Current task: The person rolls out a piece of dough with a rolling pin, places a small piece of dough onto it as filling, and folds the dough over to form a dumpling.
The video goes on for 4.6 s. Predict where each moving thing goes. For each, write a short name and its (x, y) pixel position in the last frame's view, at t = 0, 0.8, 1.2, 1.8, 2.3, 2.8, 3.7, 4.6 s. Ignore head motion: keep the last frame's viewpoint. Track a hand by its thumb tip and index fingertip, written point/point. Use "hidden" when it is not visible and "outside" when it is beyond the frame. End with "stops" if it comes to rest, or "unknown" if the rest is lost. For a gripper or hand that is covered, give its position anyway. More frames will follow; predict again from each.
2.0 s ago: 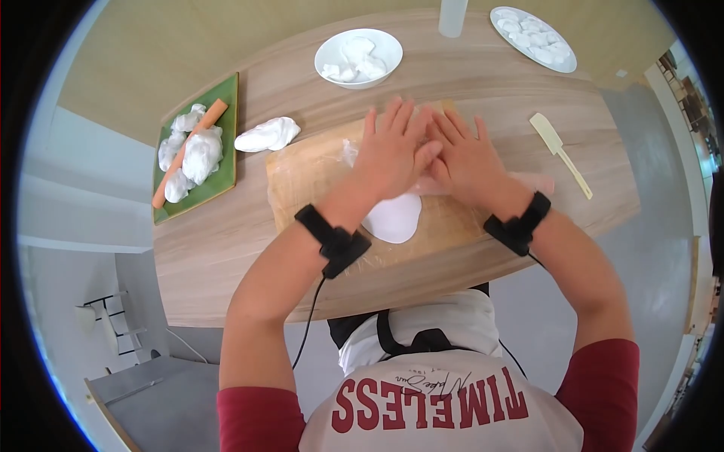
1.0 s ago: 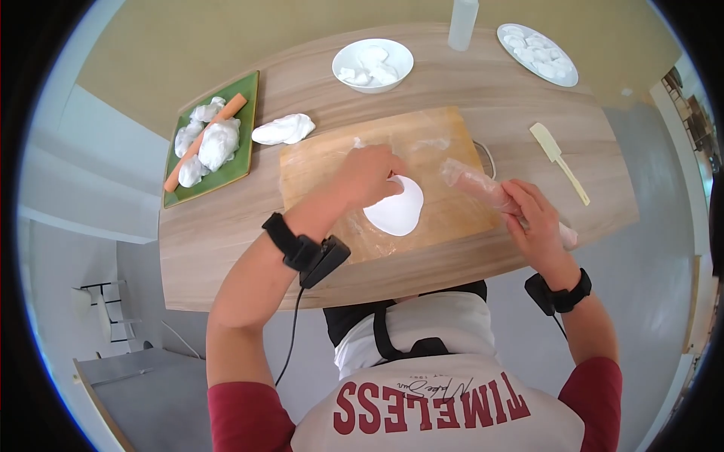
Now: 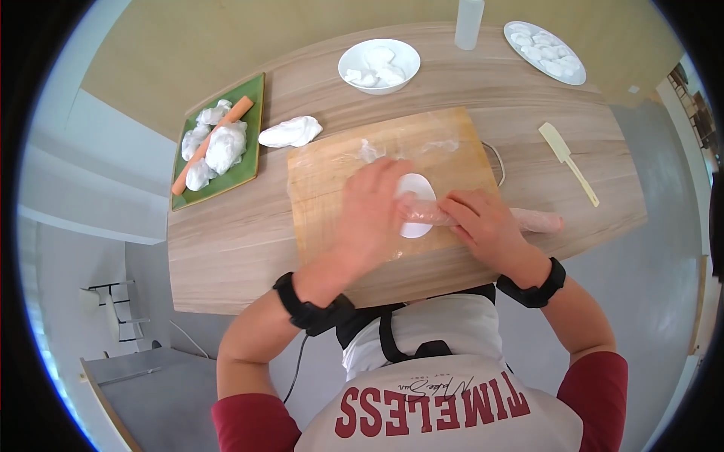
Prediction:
pink plastic-wrapped rolling pin: (481, 216) (476, 227) (475, 187) (478, 238) (528, 204) (481, 214) (471, 213) (472, 219)
left hand: (409, 196)/(404, 160) (443, 247)/(450, 197) (445, 150)/(436, 114) (401, 182)/(401, 152) (412, 186)/(411, 176) (407, 169)/(408, 144) (453, 246)/(449, 188) (457, 276)/(456, 209)
right hand: (456, 228)/(447, 204) (442, 255)/(446, 210) (438, 160)/(444, 125) (457, 250)/(448, 225) (525, 219)/(524, 189) (462, 221)/(449, 200) (440, 248)/(437, 202) (441, 255)/(437, 215)

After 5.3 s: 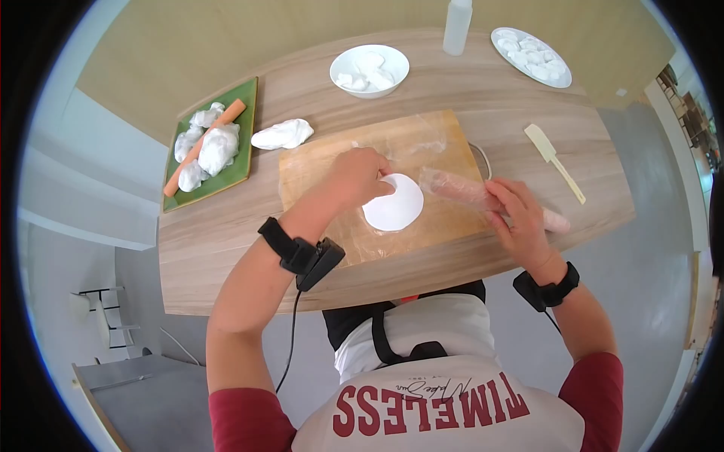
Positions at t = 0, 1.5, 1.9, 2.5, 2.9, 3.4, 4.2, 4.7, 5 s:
pink plastic-wrapped rolling pin: (498, 199) (463, 207) (461, 178) (463, 224) (507, 195) (516, 195) (451, 174) (465, 210) (451, 174)
left hand: (385, 191)/(385, 177) (438, 229)/(439, 178) (436, 168)/(430, 125) (426, 254)/(423, 196) (390, 186)/(401, 170) (384, 188)/(380, 188) (415, 137)/(411, 108) (450, 251)/(454, 192) (422, 152)/(413, 110)
right hand: (494, 213)/(491, 184) (431, 232)/(433, 195) (422, 173)/(420, 136) (440, 255)/(437, 215) (511, 212)/(507, 182) (516, 211)/(513, 180) (418, 143)/(416, 115) (446, 245)/(439, 207) (417, 152)/(416, 119)

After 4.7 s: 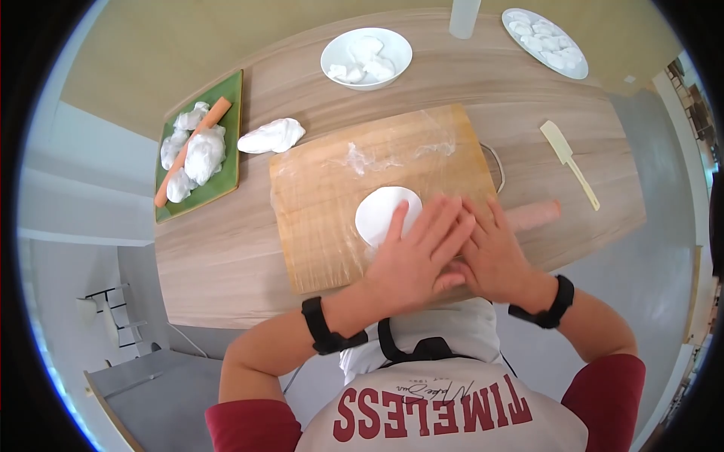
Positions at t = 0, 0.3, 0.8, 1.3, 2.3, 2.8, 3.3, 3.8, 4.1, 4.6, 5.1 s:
pink plastic-wrapped rolling pin: (475, 229) (460, 183) (476, 237) (525, 216) (476, 218) (476, 198) (471, 190) (477, 243) (492, 254) (529, 230) (487, 225)
flat round dough wrapper: (389, 217) (389, 217) (389, 217) (390, 219) (392, 194) (392, 194) (392, 194) (392, 194) (392, 195) (393, 176) (390, 207)
left hand: (457, 273)/(465, 211) (429, 159)/(418, 109) (445, 271)/(446, 216) (397, 206)/(398, 192) (437, 202)/(443, 162) (442, 184)/(436, 141) (438, 158)/(432, 111) (437, 274)/(440, 220) (391, 179)/(404, 161) (387, 176)/(382, 166) (360, 187)/(356, 178)
right hand: (452, 265)/(447, 223) (422, 157)/(421, 117) (457, 262)/(450, 236) (529, 231)/(532, 205) (451, 234)/(451, 197) (440, 201)/(445, 159) (432, 159)/(438, 120) (450, 265)/(445, 230) (485, 268)/(478, 247) (522, 242)/(525, 216) (476, 237)/(469, 212)

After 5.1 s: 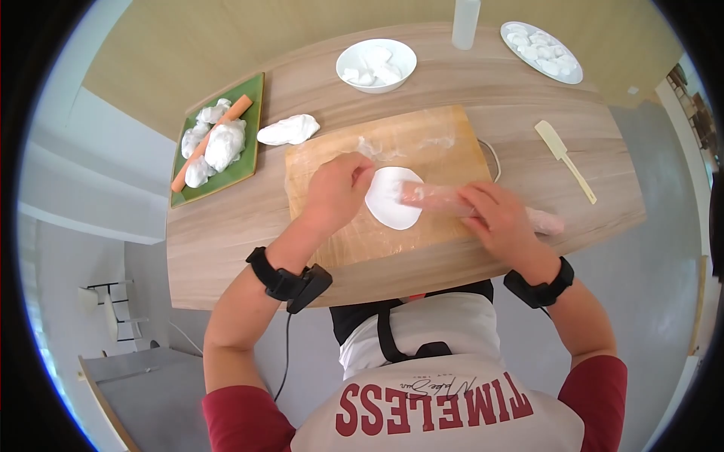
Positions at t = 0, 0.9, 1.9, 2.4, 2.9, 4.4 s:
pink plastic-wrapped rolling pin: (483, 205) (477, 213) (507, 188) (465, 212) (448, 181) (456, 205)
flat round dough wrapper: (395, 198) (395, 198) (402, 178) (390, 204) stops
left hand: (367, 170)/(364, 164) (446, 213)/(445, 169) (395, 161)/(392, 161) (409, 194)/(411, 164) (405, 150)/(398, 119) (406, 176)/(403, 153)
right hand: (473, 218)/(465, 192) (437, 227)/(445, 184) (512, 206)/(515, 178) (462, 224)/(453, 199) (417, 164)/(418, 132) (437, 218)/(427, 193)

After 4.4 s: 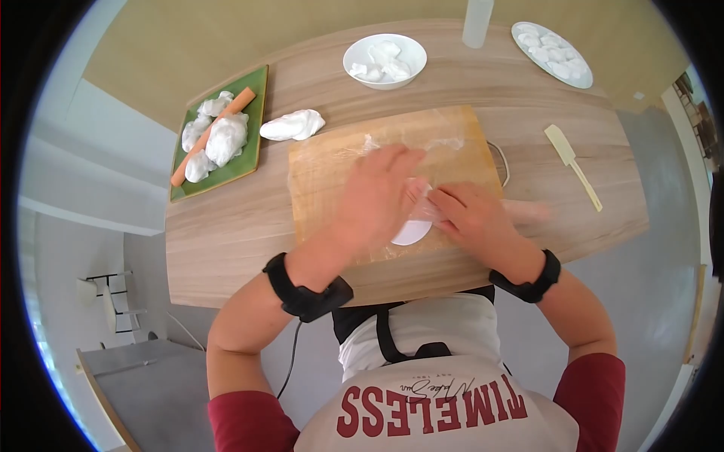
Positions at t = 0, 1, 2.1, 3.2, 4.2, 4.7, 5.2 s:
pink plastic-wrapped rolling pin: (465, 210) (436, 227) (506, 203) (461, 239) (515, 207) (472, 222) (470, 213)
flat round dough wrapper: (403, 211) (403, 211) (406, 205) (405, 205) (413, 220) (388, 184) (388, 184)
left hand: (416, 180)/(413, 156) (405, 263)/(397, 213) (396, 192)/(391, 191) (424, 261)/(426, 209) (390, 223)/(399, 235) (437, 196)/(445, 156) (378, 153)/(385, 138)
right hand: (444, 223)/(436, 197) (434, 274)/(435, 223) (516, 221)/(514, 190) (452, 275)/(453, 231) (515, 219)/(512, 191) (465, 225)/(461, 200) (456, 223)/(463, 194)

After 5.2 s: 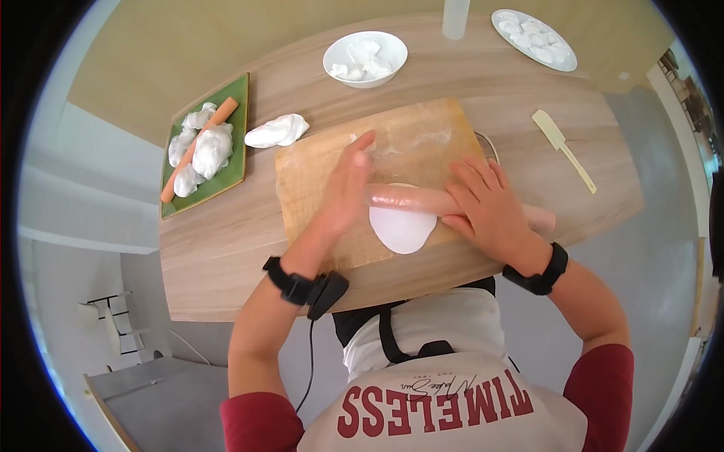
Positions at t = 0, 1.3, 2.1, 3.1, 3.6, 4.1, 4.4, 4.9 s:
pink plastic-wrapped rolling pin: (463, 206) (537, 161) stops
elongated white dough lump: (277, 131) (277, 131) (305, 220) (339, 281) (345, 248) (348, 242) (347, 256) (349, 248)
left hand: (364, 152)/(370, 136) (331, 161)/(324, 143) (301, 206)/(327, 186) (352, 295)/(367, 258) (359, 269)/(349, 223) (354, 256)/(346, 219) (364, 285)/(363, 236) (347, 262)/(339, 222)
right hand: (449, 217)/(453, 187) (475, 182)/(473, 160) (351, 222)/(336, 186) (374, 275)/(348, 271) (380, 260)/(365, 241) (374, 254)/(371, 239) (377, 266)/(364, 255) (375, 255)/(373, 240)

